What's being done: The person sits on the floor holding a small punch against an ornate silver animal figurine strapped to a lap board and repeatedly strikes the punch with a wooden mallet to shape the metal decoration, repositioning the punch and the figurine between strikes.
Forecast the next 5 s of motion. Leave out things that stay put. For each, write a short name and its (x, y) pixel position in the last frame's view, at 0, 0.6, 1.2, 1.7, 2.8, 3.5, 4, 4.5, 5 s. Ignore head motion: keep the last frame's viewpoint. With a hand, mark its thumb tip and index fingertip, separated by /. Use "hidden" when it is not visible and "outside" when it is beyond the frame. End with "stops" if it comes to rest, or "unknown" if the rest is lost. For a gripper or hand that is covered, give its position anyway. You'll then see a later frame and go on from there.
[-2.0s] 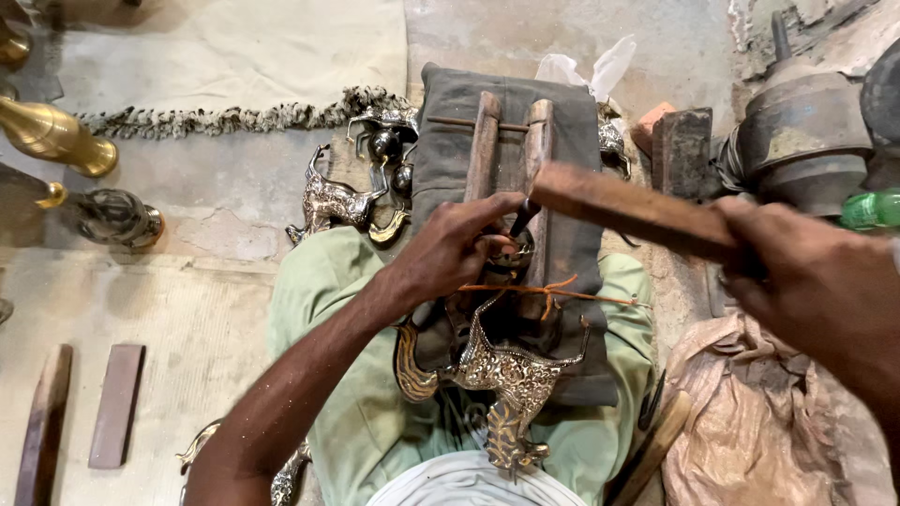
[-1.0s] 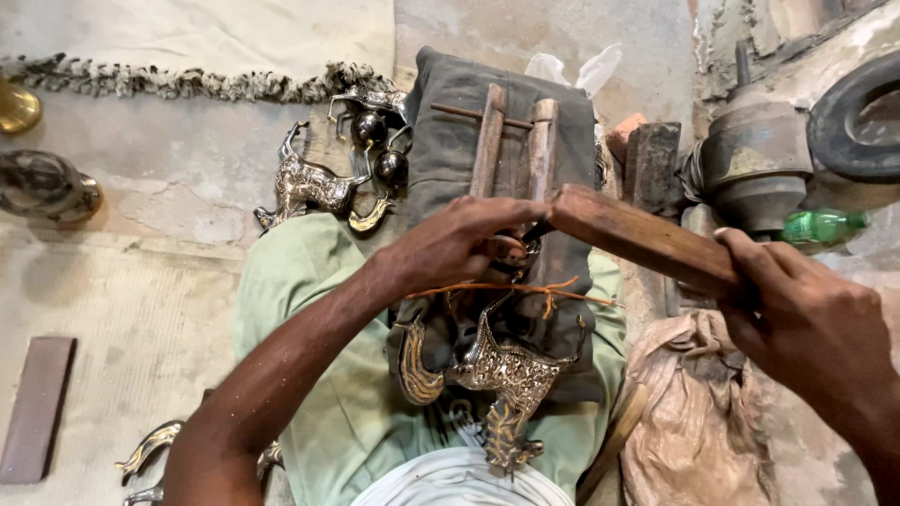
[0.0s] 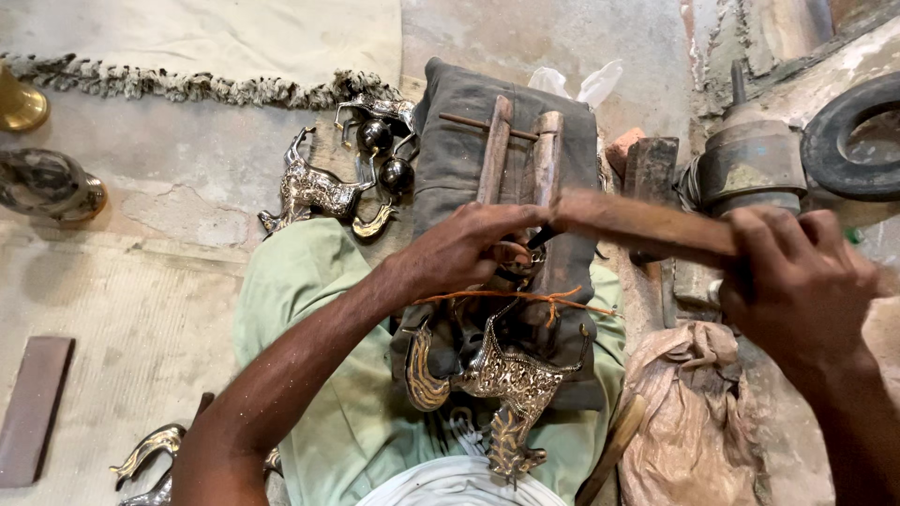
wooden mallet stick: (689, 239) (699, 220) (755, 199) (729, 196) (686, 224) (685, 222) (703, 192) (683, 212) (678, 211)
small metal punch: (539, 238) (541, 235) (536, 236) (522, 235) (515, 245) stops
left hand: (511, 255)/(558, 211) (503, 250)/(556, 219) (495, 245)/(550, 214) (492, 247)/(528, 214) (507, 260)/(524, 231) (503, 257)/(523, 229) (499, 254)/(524, 225) (497, 253)/(523, 224) (492, 252)/(519, 215)
right hand: (735, 249)/(743, 222) (731, 248)/(747, 212) (723, 222)/(752, 203) (725, 221)/(761, 192) (737, 243)/(730, 198) (723, 235)/(730, 192) (703, 218)/(739, 163) (726, 237)/(727, 196) (724, 235)/(731, 187)

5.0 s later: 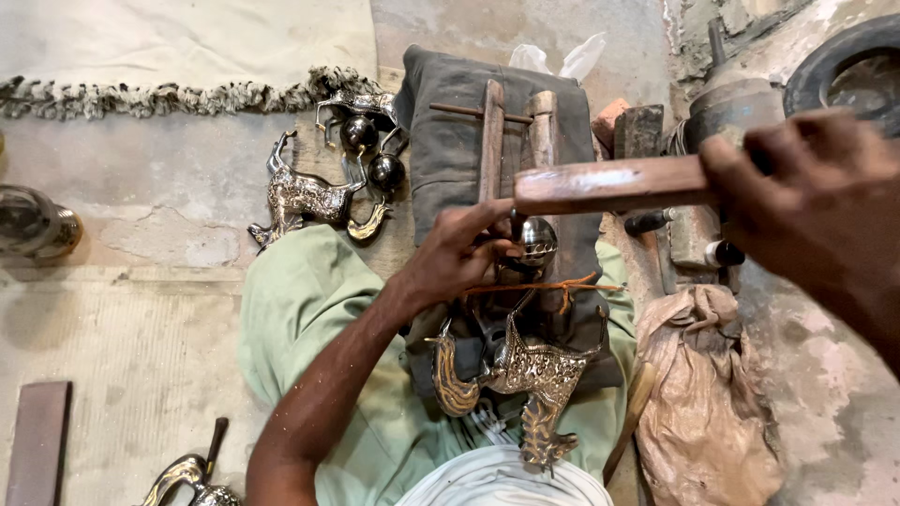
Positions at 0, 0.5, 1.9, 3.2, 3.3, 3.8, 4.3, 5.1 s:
wooden mallet stick: (682, 180) (680, 167) (586, 358) outside outside (593, 367) (585, 249) (617, 216)
small metal punch: (516, 228) (504, 230) (382, 254) (514, 349) (504, 364) (477, 276) (476, 287) (488, 292)
ornate silver horse figurine on a ball: (529, 368) (529, 368) (529, 368) (546, 475) (546, 480) (537, 438) stops
left hand: (498, 241)/(524, 201) (496, 245)/(503, 203) (408, 274)/(378, 236) (557, 380)/(514, 331) (546, 393)/(506, 346) (490, 305)/(483, 262) (482, 305)/(477, 266) (499, 313)/(486, 274)
right hand: (730, 199)/(734, 151) (733, 191)/(744, 153) (591, 419)/(580, 377) outside outside (584, 430)/(590, 387) (633, 271)/(632, 241) (656, 253)/(648, 227)

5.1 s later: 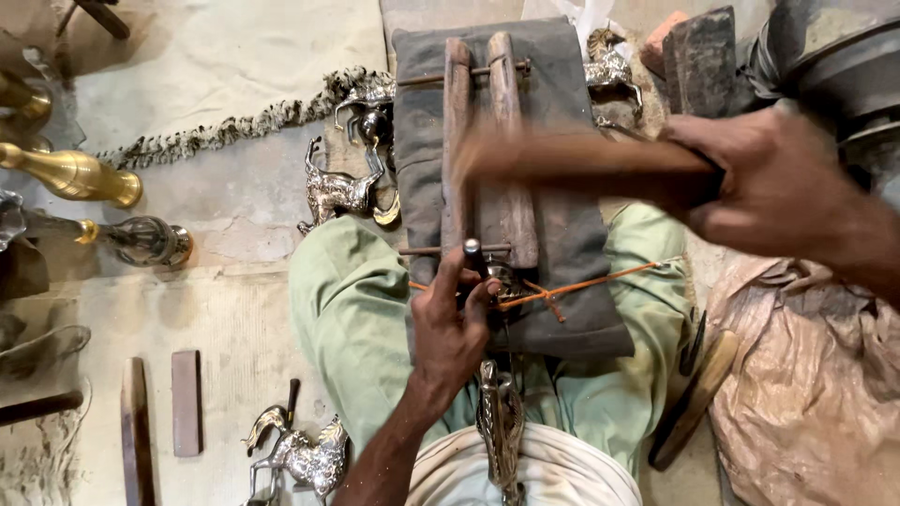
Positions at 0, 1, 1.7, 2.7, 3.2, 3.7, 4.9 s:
wooden mallet stick: (619, 166) (642, 212) (650, 227) (595, 155) (584, 150) (591, 153) (621, 212)
small metal punch: (477, 263) (488, 266) (453, 261) (465, 266) (460, 268) (460, 266) (461, 280)
left hand: (492, 283)/(471, 246) (487, 288)/(481, 244) (472, 277)/(453, 243) (487, 280)/(459, 253) (479, 284)/(454, 247) (479, 286)/(456, 248) (471, 296)/(467, 269)
right hand: (669, 203)/(659, 174) (708, 226)/(696, 186) (709, 238)/(707, 200) (629, 150)/(604, 119) (622, 150)/(600, 112) (629, 148)/(605, 111) (642, 209)/(624, 171)

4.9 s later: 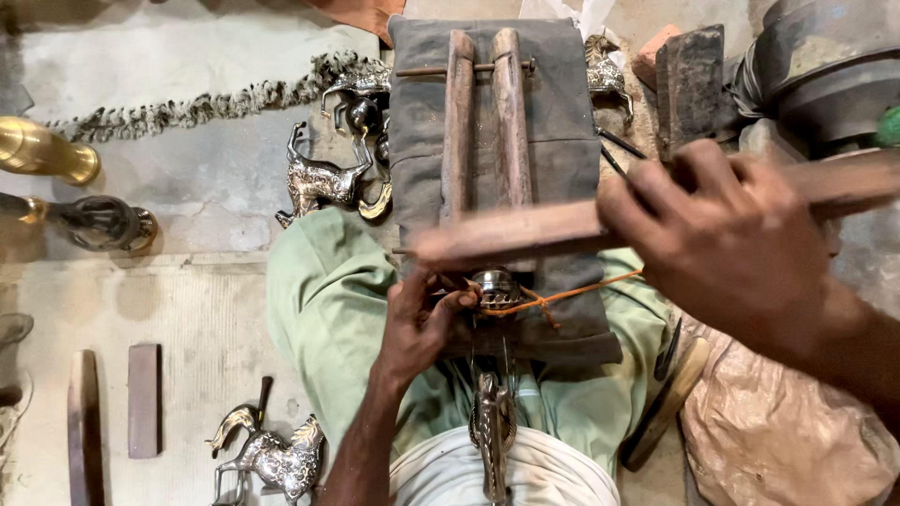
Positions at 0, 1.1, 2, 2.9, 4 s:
wooden mallet stick: (619, 221) (564, 159) (517, 139) (540, 144) (579, 221)
left hand: (459, 297)/(456, 270) (463, 287)/(445, 265) (463, 288)/(444, 256) (466, 289)/(448, 258) (451, 296)/(453, 273)
right hand: (640, 219)/(625, 181) (568, 153)/(560, 150) (576, 147)/(562, 125) (600, 152)/(588, 144) (606, 222)/(600, 192)

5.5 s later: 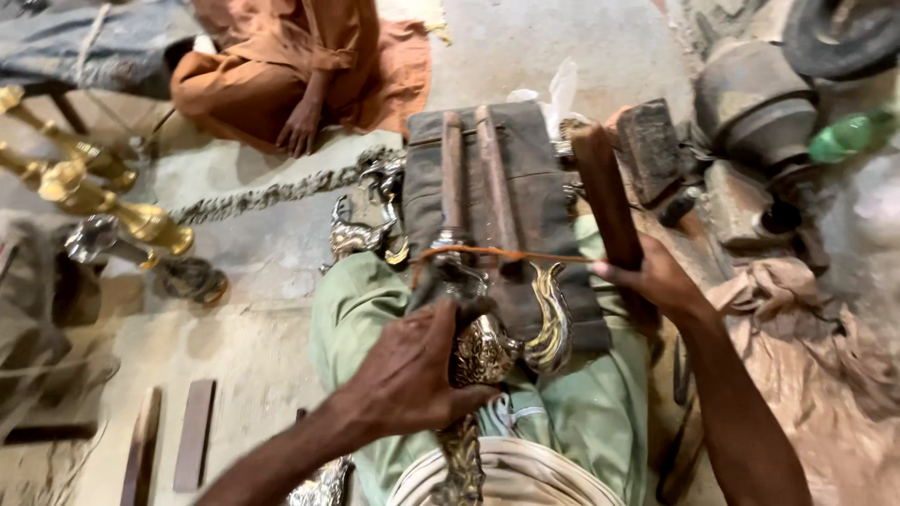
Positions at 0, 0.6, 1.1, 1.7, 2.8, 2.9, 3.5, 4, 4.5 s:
small metal punch: hidden hidden (463, 211) (500, 210) (501, 213) (501, 215) (500, 214) (502, 213) (510, 211)
ornate silver horse figurine on a ball: (482, 351) (479, 324) (463, 316) stops
left hand: (493, 398)/(468, 314) (466, 329)/(486, 288) (469, 230)/(464, 211) (494, 225)/(506, 190) (489, 225)/(507, 195) (492, 227)/(506, 196) (497, 223)/(508, 191) (470, 231)/(512, 187) (476, 233)/(516, 189)
right hand: (568, 258)/(584, 246) (557, 235)/(563, 226) (586, 262)/(616, 239) (610, 258)/(628, 215) (628, 230)/(644, 201) (633, 248)/(630, 219) (636, 240)/(651, 234) (646, 246)/(647, 227) (632, 229)/(643, 219)

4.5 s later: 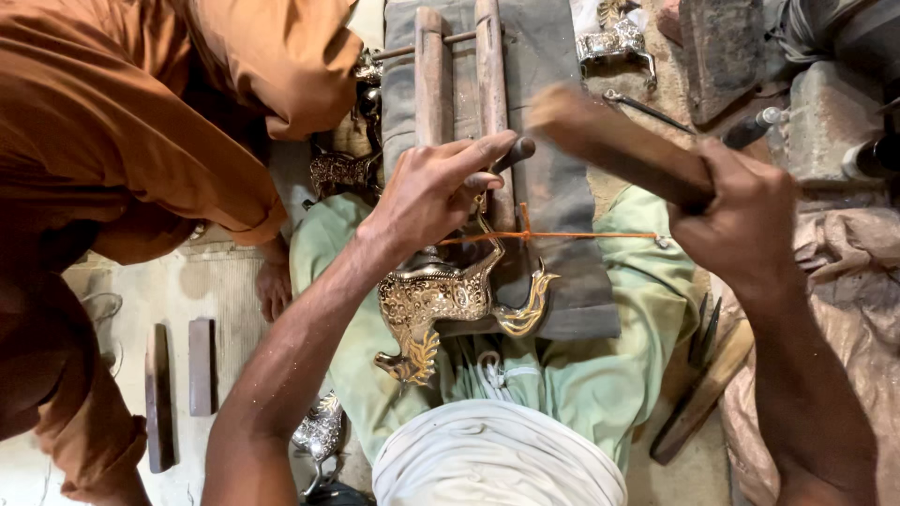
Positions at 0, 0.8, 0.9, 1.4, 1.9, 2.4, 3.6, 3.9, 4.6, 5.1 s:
wooden mallet stick: (640, 155) (695, 175) (683, 178) (650, 188) (639, 197) (619, 216) (644, 163) (627, 159) (638, 170) (601, 144)
small metal punch: (506, 159) (293, 198) (316, 218) (328, 197) (338, 179) (421, 159) (471, 164) (473, 167) (472, 180) (437, 157)
left hand: (464, 184)/(514, 132) (331, 197)/(307, 172) (340, 197)/(319, 176) (333, 118)/(317, 102) (360, 184)/(345, 167) (436, 197)/(434, 154) (466, 177)/(482, 135) (468, 173)/(481, 135) (456, 195)/(474, 155) (445, 177)/(447, 134)
right hand: (668, 179)/(685, 167) (656, 232)/(680, 219) (637, 234)/(656, 223) (621, 241)/(629, 227) (618, 249)/(644, 219) (615, 269)/(651, 231) (643, 222)/(675, 167) (650, 209)/(683, 161) (648, 226)/(672, 178) (607, 215)/(658, 156)

